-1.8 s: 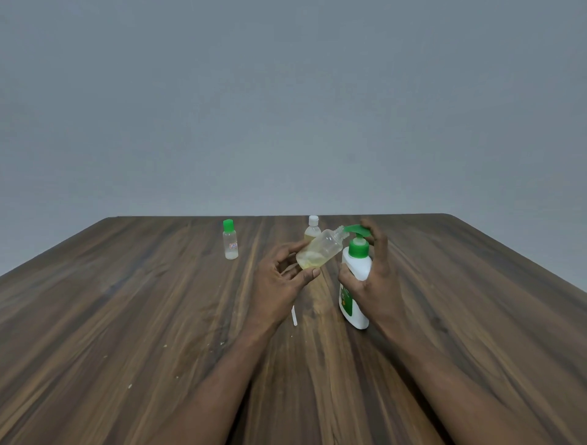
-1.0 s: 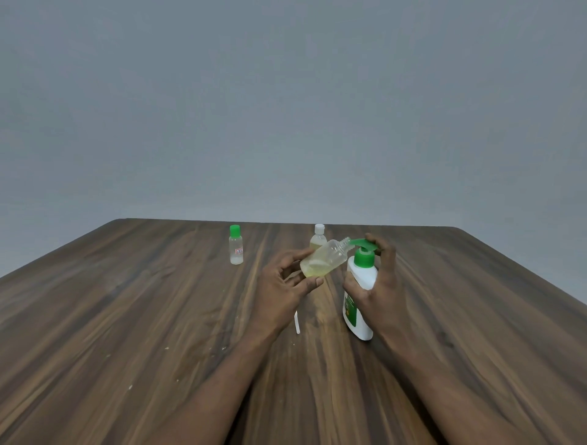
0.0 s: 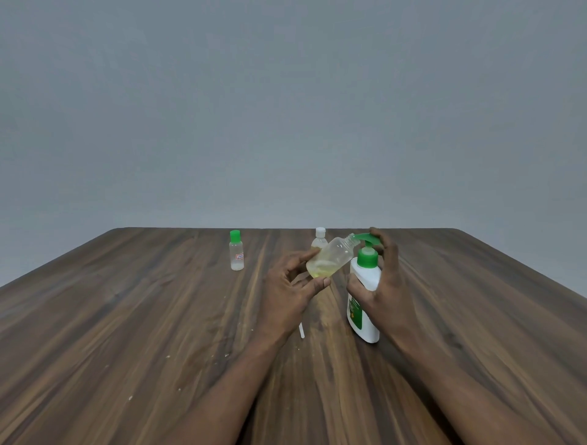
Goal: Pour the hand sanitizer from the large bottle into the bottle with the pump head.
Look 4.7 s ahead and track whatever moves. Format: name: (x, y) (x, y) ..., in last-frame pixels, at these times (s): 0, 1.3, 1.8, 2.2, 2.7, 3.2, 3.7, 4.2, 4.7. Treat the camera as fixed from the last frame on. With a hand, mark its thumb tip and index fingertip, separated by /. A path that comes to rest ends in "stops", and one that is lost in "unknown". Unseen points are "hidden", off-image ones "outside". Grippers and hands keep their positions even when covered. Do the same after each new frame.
small clear plastic bottle: (331, 257) (330, 257) (325, 256) (322, 257) stops
left hand: (331, 280)/(319, 249) (329, 279)/(317, 249) (322, 276)/(315, 247) (316, 276)/(314, 248) (316, 276)/(314, 249) (318, 276)/(315, 249) (308, 266)/(309, 248) stops
right hand: (348, 277)/(370, 232) (347, 278)/(369, 232) (340, 271)/(365, 230) (335, 267)/(360, 234) (339, 274)/(361, 230) (338, 270)/(359, 230) stops

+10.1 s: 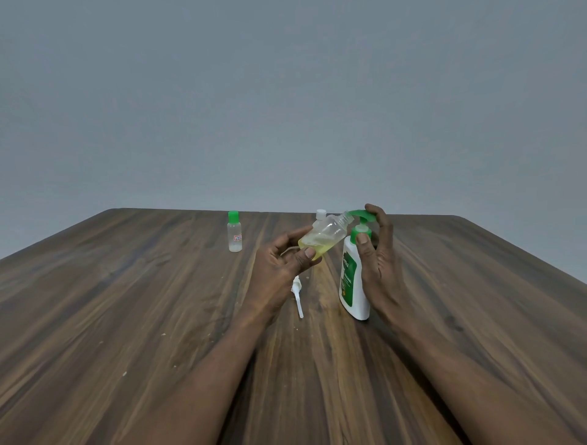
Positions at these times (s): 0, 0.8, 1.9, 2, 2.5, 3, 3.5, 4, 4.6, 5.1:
right hand: (361, 232)/(366, 208) (357, 232)/(361, 209) (350, 236)/(363, 208) (351, 236)/(363, 208) (351, 234)/(365, 209) stops

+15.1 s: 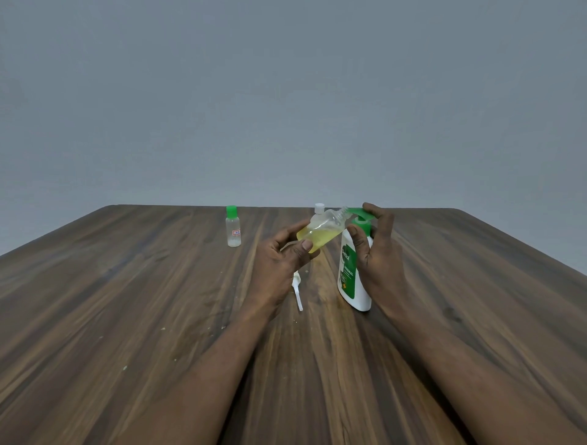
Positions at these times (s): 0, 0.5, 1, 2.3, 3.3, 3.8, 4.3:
left hand: (310, 240)/(310, 221) (311, 240)/(311, 221) (309, 239)/(309, 220) (318, 247)/(317, 231) (311, 241)/(312, 224) (313, 242)/(312, 225) (316, 244)/(314, 230)

